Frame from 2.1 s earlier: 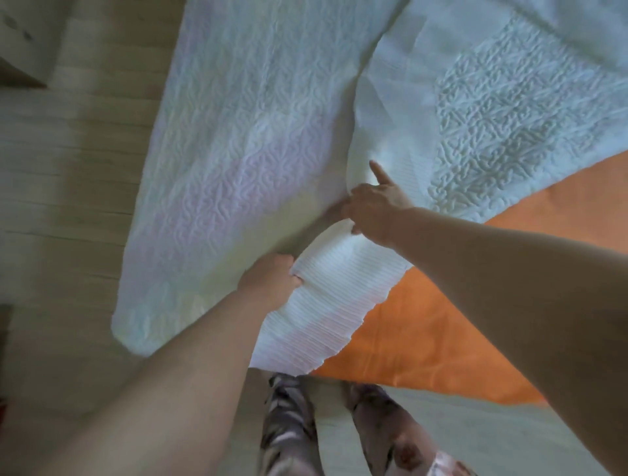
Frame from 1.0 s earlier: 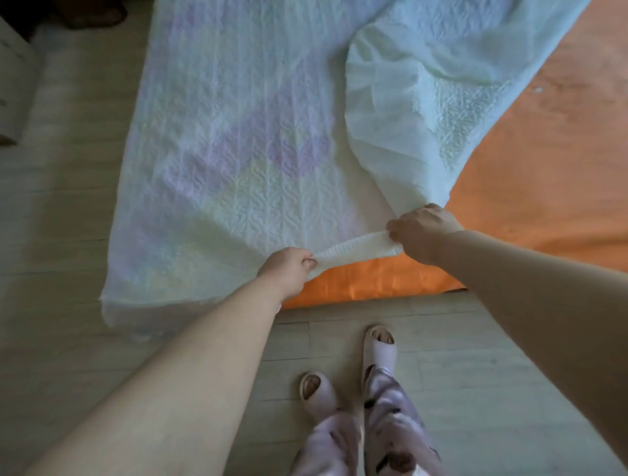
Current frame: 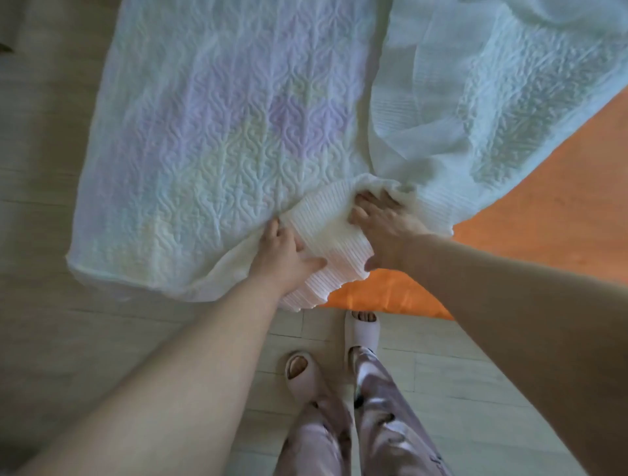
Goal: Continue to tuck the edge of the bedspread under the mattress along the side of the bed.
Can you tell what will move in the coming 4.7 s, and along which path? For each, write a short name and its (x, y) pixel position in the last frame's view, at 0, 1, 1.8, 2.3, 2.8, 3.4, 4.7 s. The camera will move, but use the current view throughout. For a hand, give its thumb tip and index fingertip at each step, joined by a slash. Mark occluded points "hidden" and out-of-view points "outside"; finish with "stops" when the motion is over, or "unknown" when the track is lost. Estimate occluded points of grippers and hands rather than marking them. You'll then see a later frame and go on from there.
pastel quilted bedspread with ruffled edge: (294, 128) (313, 130) (336, 76) (336, 76) (335, 79) (351, 92) (423, 68)
left hand: (326, 260)/(295, 240) (306, 354)/(298, 369) (349, 303)/(340, 311) (465, 197)/(421, 184) (428, 164)/(409, 170) (376, 165)/(363, 184) (473, 282)/(470, 275)
right hand: (364, 263)/(352, 207) (377, 339)/(377, 334) (449, 299)/(428, 294) (514, 171)/(493, 175) (478, 132)/(451, 106) (449, 121)/(403, 93) (621, 185)/(586, 175)

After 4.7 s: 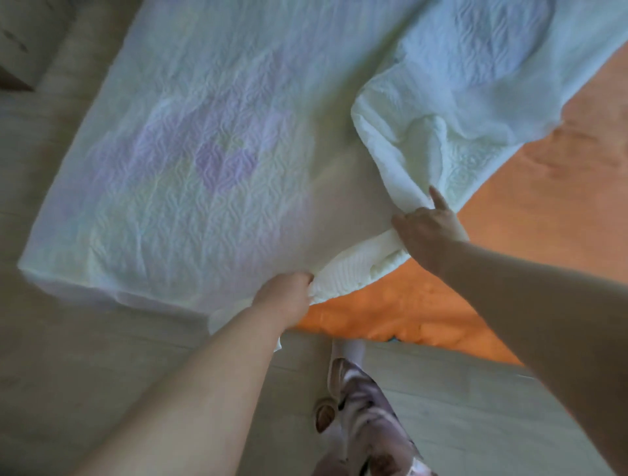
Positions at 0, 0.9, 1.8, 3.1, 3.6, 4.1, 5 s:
pastel quilted bedspread with ruffled edge: (289, 133) (316, 218) (356, 169) (406, 149) (494, 184) outside outside
left hand: (309, 296)/(315, 291) (324, 361)/(336, 358) (412, 285)/(396, 277) (433, 237)/(424, 233) (552, 326)/(536, 308) outside outside
right hand: (414, 226)/(401, 218) (459, 369)/(440, 360) (487, 259)/(470, 256) (554, 193)/(528, 192) unknown

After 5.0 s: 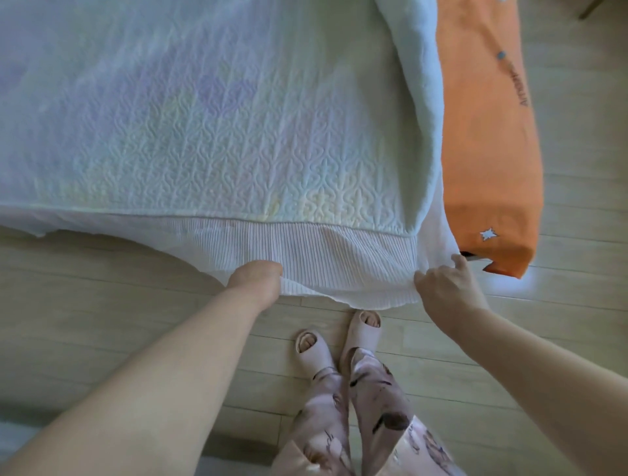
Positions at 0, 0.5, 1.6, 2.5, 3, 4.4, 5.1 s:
pastel quilted bedspread with ruffled edge: (235, 128) (242, 105) (312, 60) (252, 63) (281, 60) (368, 130) (331, 79)
left hand: (261, 279)/(273, 285) (301, 240)/(308, 243) (371, 133)/(357, 134) (372, 157)/(376, 154) (459, 181)/(468, 190) (563, 289)/(559, 288) (543, 117)/(539, 122)
right hand: (440, 285)/(428, 285) (411, 245)/(410, 250) (427, 176)/(432, 179) (426, 135)/(413, 136) (538, 139)/(500, 152) outside/(596, 261) (571, 85)/(544, 103)

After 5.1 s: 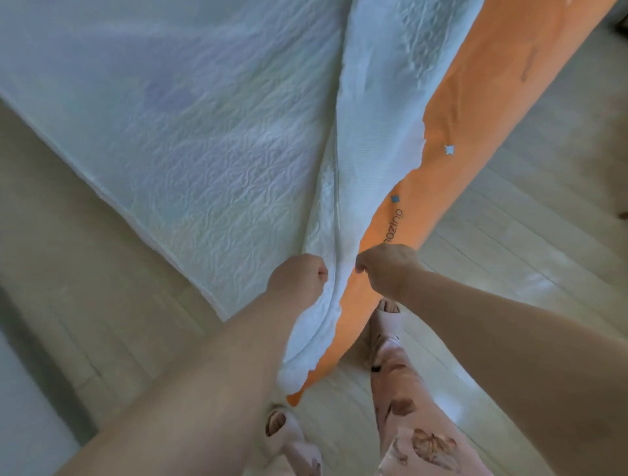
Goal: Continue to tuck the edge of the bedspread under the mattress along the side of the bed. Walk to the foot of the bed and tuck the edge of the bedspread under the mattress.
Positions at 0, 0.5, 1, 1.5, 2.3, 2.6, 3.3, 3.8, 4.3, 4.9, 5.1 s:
pastel quilted bedspread with ruffled edge: (255, 128) (255, 128) (279, 136) (286, 120) (387, 144) (422, 148) (381, 200) (327, 245) (317, 213) (326, 186) (328, 188)
left hand: (321, 272)/(325, 274) (366, 226)/(335, 211) (329, 211)/(326, 213) (303, 220)/(306, 223) (432, 301)/(431, 300) (469, 332)/(494, 340) (370, 394)/(388, 402) (313, 381)/(312, 385) (264, 338)/(271, 337) (302, 291)/(308, 295) (287, 316)/(288, 316)
right hand: (373, 261)/(353, 262) (407, 171)/(376, 145) (389, 159)/(369, 163) (401, 185)/(389, 184) (545, 277)/(515, 278) (573, 277)/(547, 277) (430, 322)/(416, 328) (359, 362)/(337, 342) (332, 284)/(329, 286) (339, 229)/(338, 239) (336, 237)/(338, 250)

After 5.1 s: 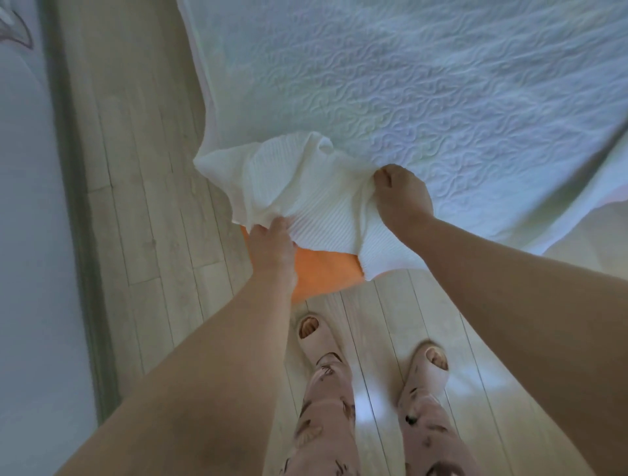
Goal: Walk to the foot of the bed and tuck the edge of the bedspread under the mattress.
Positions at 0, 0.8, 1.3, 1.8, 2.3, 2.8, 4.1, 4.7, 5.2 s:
pastel quilted bedspread with ruffled edge: (407, 118) (435, 18) (435, 18) (435, 18) (435, 18) (435, 18) (589, 12) outside outside
left hand: (283, 219)/(283, 220) (216, 366)/(223, 358) (312, 292)/(316, 291) outside outside outside outside outside outside
right hand: (383, 169)/(376, 186) (271, 299)/(271, 298) (415, 265)/(403, 266) outside outside outside outside outside outside

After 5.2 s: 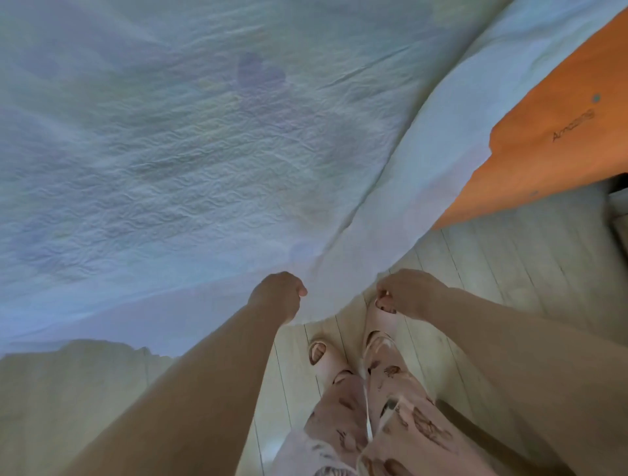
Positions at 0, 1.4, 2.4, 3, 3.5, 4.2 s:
pastel quilted bedspread with ruffled edge: (245, 152) (245, 152) (245, 152) (382, 70) (453, 59) (466, 104)
left hand: (283, 292)/(303, 287) (528, 94)/(501, 97) (499, 116)/(464, 106) (503, 118)/(484, 123) (569, 149)/(561, 143) (588, 229)/(587, 225)
right hand: (383, 292)/(382, 295) (599, 77)/(582, 89) (513, 82)/(495, 71) (544, 61)/(517, 67) outside/(621, 116) outside

